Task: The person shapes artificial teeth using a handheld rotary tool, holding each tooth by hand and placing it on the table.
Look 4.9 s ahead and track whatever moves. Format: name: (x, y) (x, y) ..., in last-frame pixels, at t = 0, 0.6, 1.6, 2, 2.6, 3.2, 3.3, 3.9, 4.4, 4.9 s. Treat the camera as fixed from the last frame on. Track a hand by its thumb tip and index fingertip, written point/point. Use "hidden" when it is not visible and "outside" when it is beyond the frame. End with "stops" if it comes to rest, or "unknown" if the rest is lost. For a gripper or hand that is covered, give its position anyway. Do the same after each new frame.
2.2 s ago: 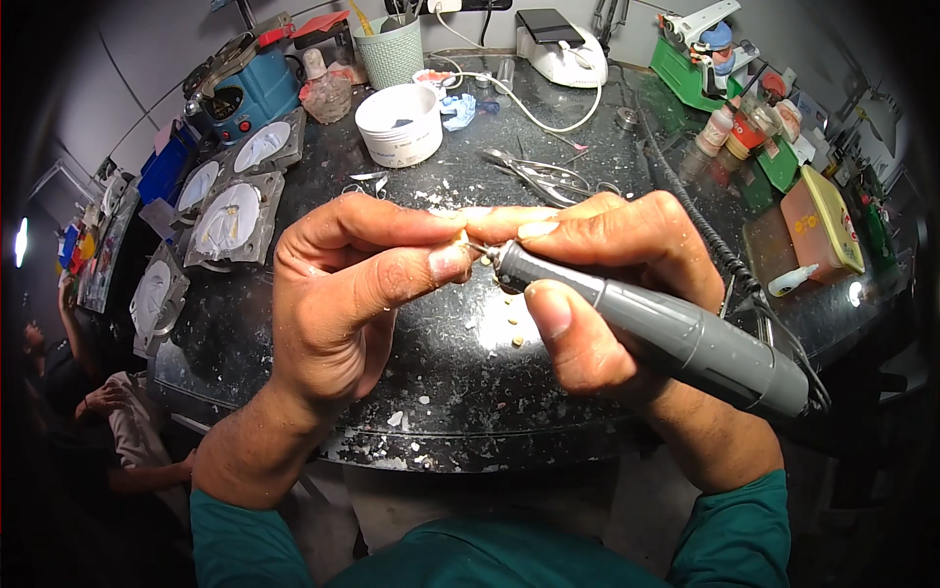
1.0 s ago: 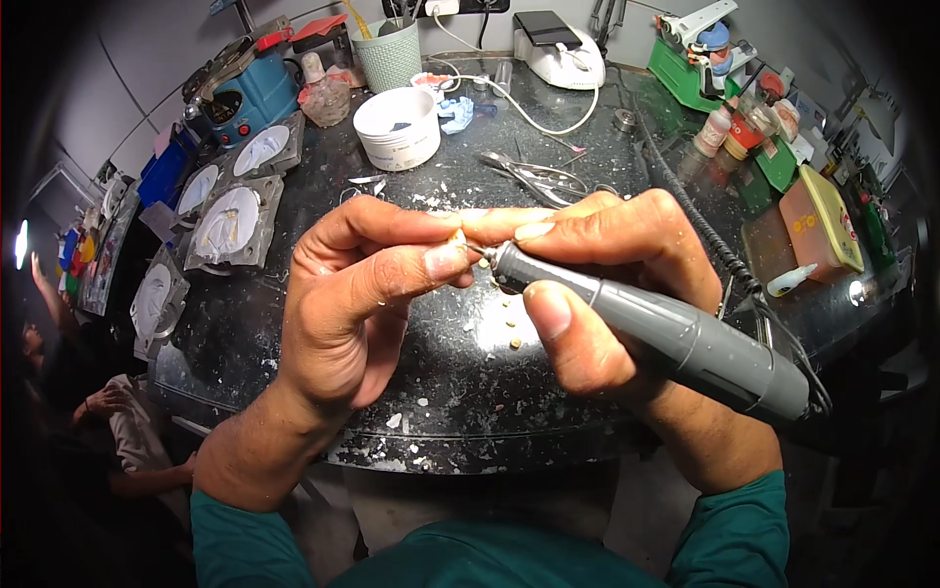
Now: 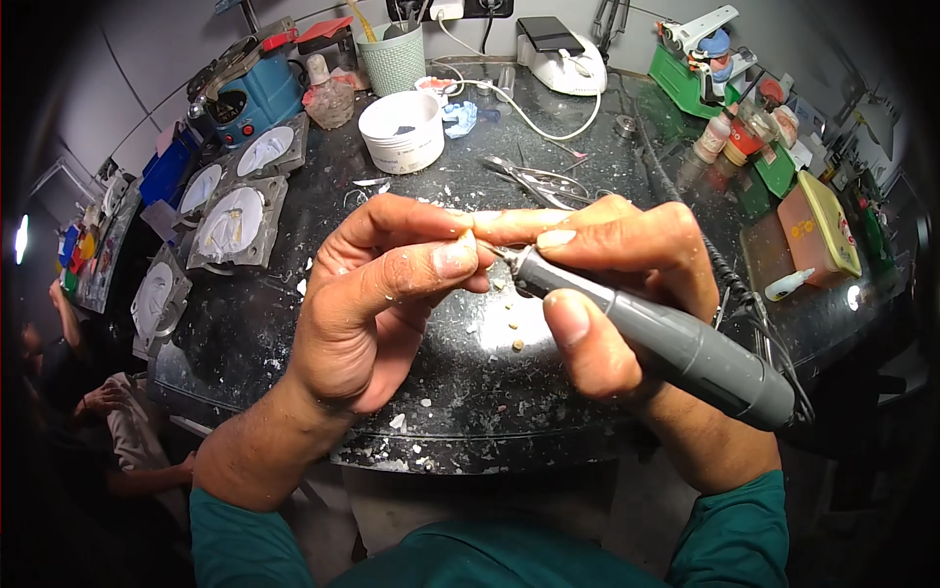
gray handheld rotary tool: (658, 335) (642, 368) (646, 359) (641, 351) (635, 358) (632, 365) (630, 364) (628, 364) (623, 367) (643, 358)
small ivory artificial tooth: (467, 238) (455, 254) (454, 244) (450, 231) (467, 230) (467, 234) (465, 235) (465, 240) (464, 239) (466, 220)
left hand: (436, 258)/(447, 216) (419, 269)/(437, 223) (417, 263)/(460, 195) (407, 252)/(455, 181) (447, 266)/(432, 208) (444, 272)/(432, 216) (445, 271)/(432, 213) (447, 275)/(429, 219) (452, 274)/(429, 222) (442, 258)/(440, 206)
right hand: (536, 309)/(565, 241) (523, 363)/(580, 281) (534, 361)/(581, 263) (523, 339)/(571, 248) (516, 311)/(565, 245) (514, 315)/(560, 253) (514, 315)/(563, 251) (509, 316)/(559, 249) (508, 324)/(562, 258) (526, 322)/(578, 252)

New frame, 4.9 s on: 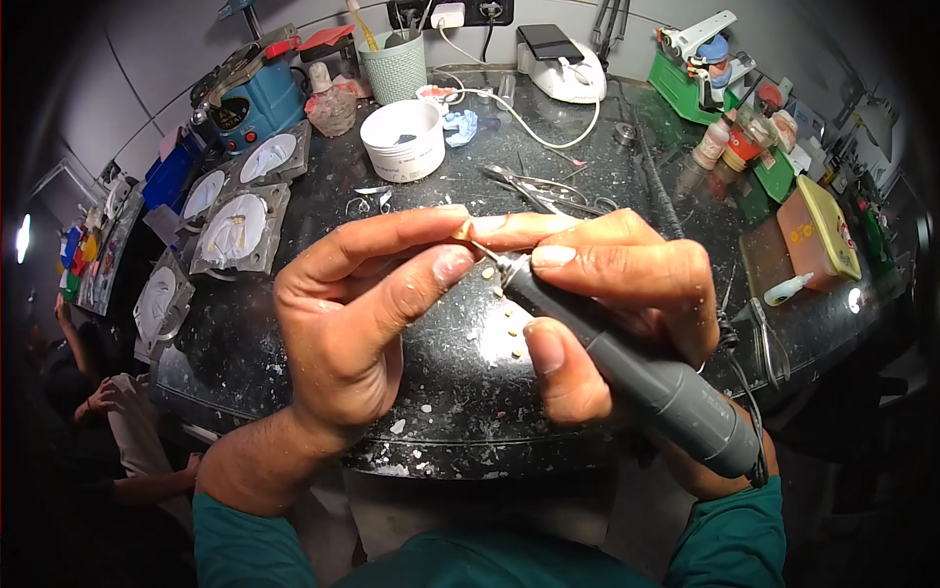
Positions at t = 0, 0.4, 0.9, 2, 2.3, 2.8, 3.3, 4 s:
small ivory artificial tooth: (463, 231) (462, 242) (459, 242) (455, 239) (463, 245) (469, 257) stops
left hand: (439, 268)/(437, 217) (438, 268)/(445, 216) (438, 277)/(425, 220) (421, 264)/(434, 216) (426, 272)/(443, 219) (431, 285)/(446, 235) (435, 291)/(442, 238) (435, 297)/(441, 243)

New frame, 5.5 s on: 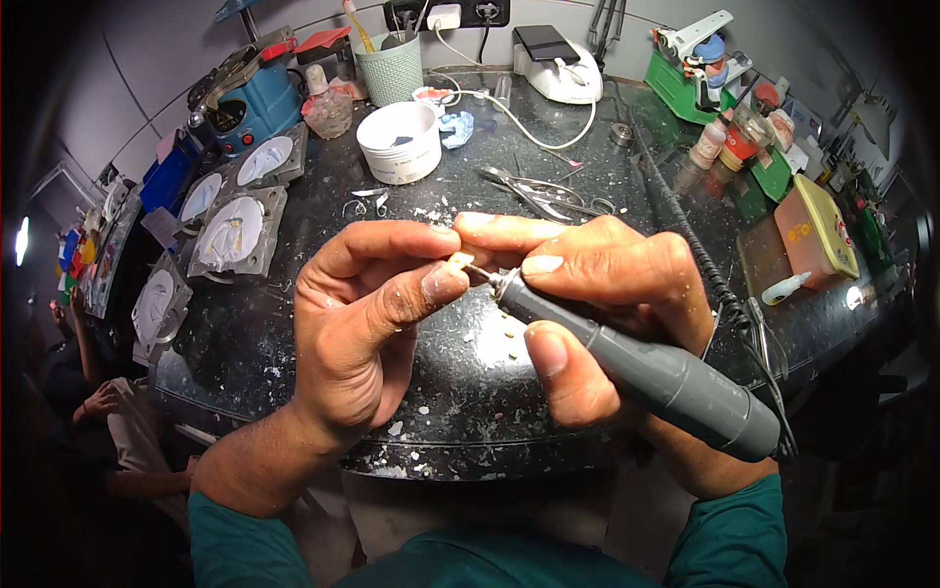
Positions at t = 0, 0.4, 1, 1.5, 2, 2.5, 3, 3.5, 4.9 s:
gray handheld rotary tool: (640, 366) (640, 367) (634, 360) (639, 366) (636, 355) (643, 355) (649, 363) (647, 370) (665, 261)
small ivory artificial tooth: (460, 260) (464, 260) (461, 258) (455, 248) (460, 249) (462, 256) (463, 253) (463, 264) (437, 253)
left hand: (437, 288)/(431, 237) (437, 292)/(425, 248) (431, 292)/(426, 247) (416, 262)/(435, 232) (423, 268)/(430, 232) (432, 282)/(430, 240) (440, 280)/(431, 233) (448, 294)/(426, 249) (420, 260)/(423, 245)
right hand: (519, 349)/(559, 272) (516, 337)/(552, 273) (512, 330)/(546, 267) (520, 328)/(554, 266) (517, 313)/(543, 251) (522, 305)/(541, 252) (529, 322)/(561, 258) (524, 330)/(560, 274) (551, 201)/(557, 169)

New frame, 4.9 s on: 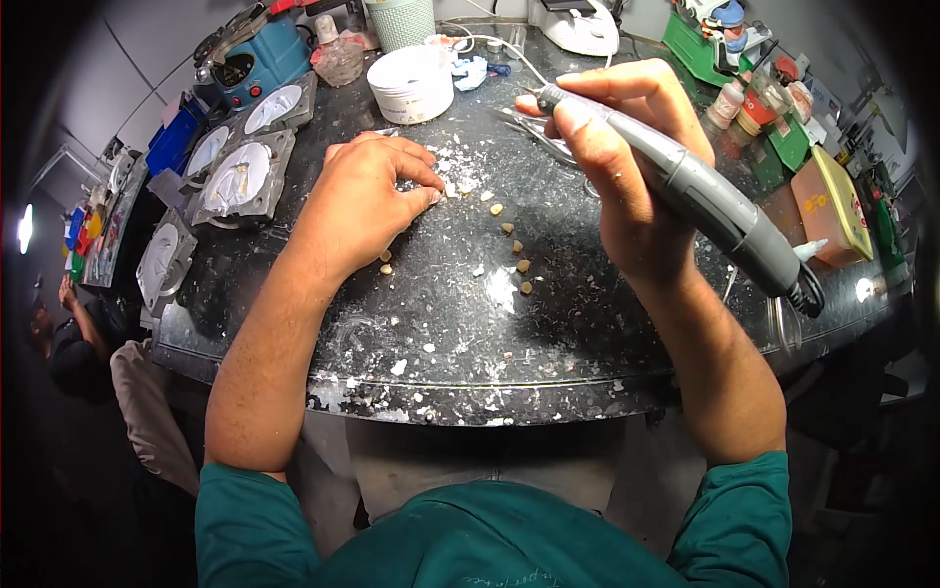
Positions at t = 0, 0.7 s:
left hand: (429, 196)/(432, 181) (421, 166)/(412, 162)

